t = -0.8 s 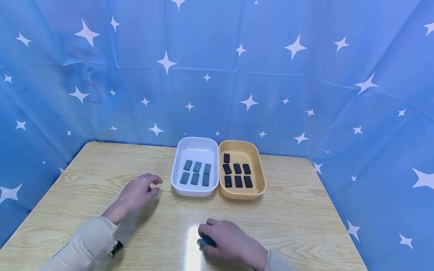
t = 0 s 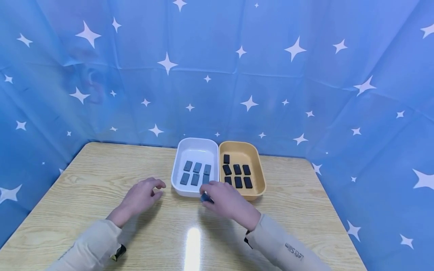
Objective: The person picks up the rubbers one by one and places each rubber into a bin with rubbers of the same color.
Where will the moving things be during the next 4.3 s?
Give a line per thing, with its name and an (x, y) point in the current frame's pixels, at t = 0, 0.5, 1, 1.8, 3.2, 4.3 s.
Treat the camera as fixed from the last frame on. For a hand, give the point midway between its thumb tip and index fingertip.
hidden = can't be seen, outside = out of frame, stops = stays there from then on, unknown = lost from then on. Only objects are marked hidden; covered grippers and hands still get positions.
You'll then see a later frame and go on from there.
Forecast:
gray-blue rectangular rubber: (206, 197) (200, 174) (197, 165) hidden (189, 156) (190, 156)
right hand: (207, 200) (201, 177) (200, 166) (198, 155) (197, 153) unknown

